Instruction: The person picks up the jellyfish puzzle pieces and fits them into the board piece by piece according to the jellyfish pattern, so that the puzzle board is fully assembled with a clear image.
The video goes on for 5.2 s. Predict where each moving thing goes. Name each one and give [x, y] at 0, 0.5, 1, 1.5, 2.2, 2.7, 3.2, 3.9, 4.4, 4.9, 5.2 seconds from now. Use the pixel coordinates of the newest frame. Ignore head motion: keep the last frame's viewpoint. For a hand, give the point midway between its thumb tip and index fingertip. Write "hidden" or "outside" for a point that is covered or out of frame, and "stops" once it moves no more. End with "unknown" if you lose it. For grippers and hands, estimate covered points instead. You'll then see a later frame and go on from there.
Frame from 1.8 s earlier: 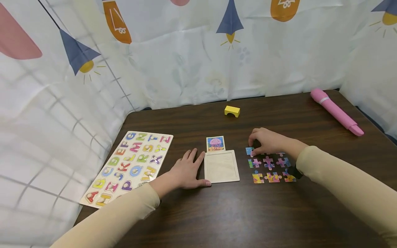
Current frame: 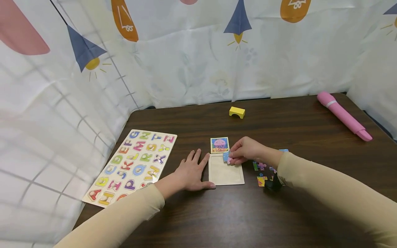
blue corner puzzle piece with a small pink patch: [228, 158] [219, 160] [215, 161] stops
pink jellyfish head edge puzzle piece: [270, 153] [270, 153] [270, 153] [270, 153] [270, 153] [270, 153] [270, 153] [269, 152] [267, 152] [266, 151] [255, 150]
right hand: [224, 157] [215, 161] [213, 163] [214, 166] [214, 166] [232, 151] [259, 147] [265, 152] [264, 153] [262, 151] [252, 150]

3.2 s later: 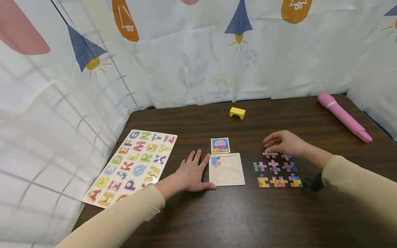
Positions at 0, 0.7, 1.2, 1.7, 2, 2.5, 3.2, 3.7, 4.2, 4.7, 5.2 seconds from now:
pink jellyfish head edge puzzle piece: [270, 154] [270, 153] [268, 152] [267, 152] [256, 150] [232, 158] [224, 161] stops
right hand: [260, 148] [266, 153] [265, 154] [263, 151] [253, 150] [228, 157] [220, 160] stops

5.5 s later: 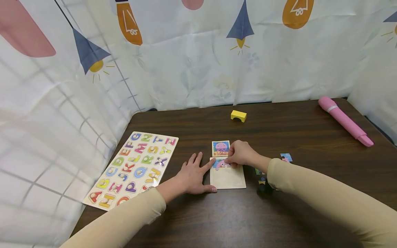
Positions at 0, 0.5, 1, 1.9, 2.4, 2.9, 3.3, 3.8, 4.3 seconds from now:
blue corner puzzle piece with a pink tab: [286, 158] [286, 158] [286, 158] [286, 158] [285, 152] [261, 149] [245, 156] [234, 162] [234, 162]
right hand: [222, 163] [225, 162] [254, 149] [283, 158] [281, 152] [258, 148] [241, 154] [232, 162] [230, 163]

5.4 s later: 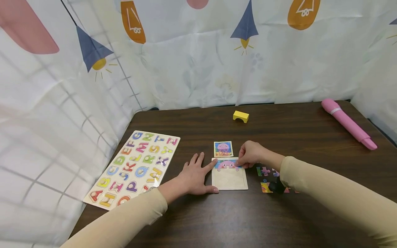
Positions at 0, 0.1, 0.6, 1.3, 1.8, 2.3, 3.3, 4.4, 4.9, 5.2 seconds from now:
green and pink edge puzzle piece: [264, 172] [264, 172] [264, 172] [264, 172] [264, 172] [264, 172] [262, 167] [228, 169] [221, 172] [221, 172]
right hand: [233, 165] [232, 165] [233, 165] [233, 165] [249, 159] [259, 169] [257, 166] [224, 169] [217, 172] [218, 172]

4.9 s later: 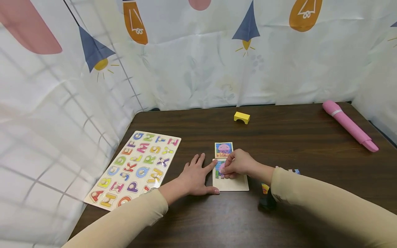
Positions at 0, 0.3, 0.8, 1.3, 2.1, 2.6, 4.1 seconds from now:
pink and purple tentacle puzzle piece: [279, 175] [279, 175] [279, 175] [279, 175] [279, 175] [279, 175] [269, 163]
right hand: [218, 173] [219, 173] [219, 174] [219, 174] [235, 166] [271, 165] [263, 162]

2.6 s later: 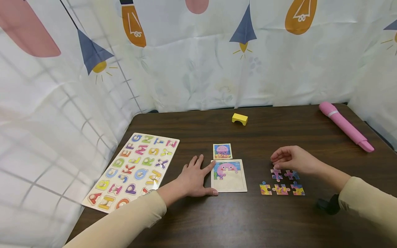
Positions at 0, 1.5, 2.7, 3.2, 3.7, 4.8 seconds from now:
pink and purple tentacle puzzle piece: [276, 174] [267, 164] [227, 176] stops
right hand: [268, 165] [261, 163] [223, 174] stops

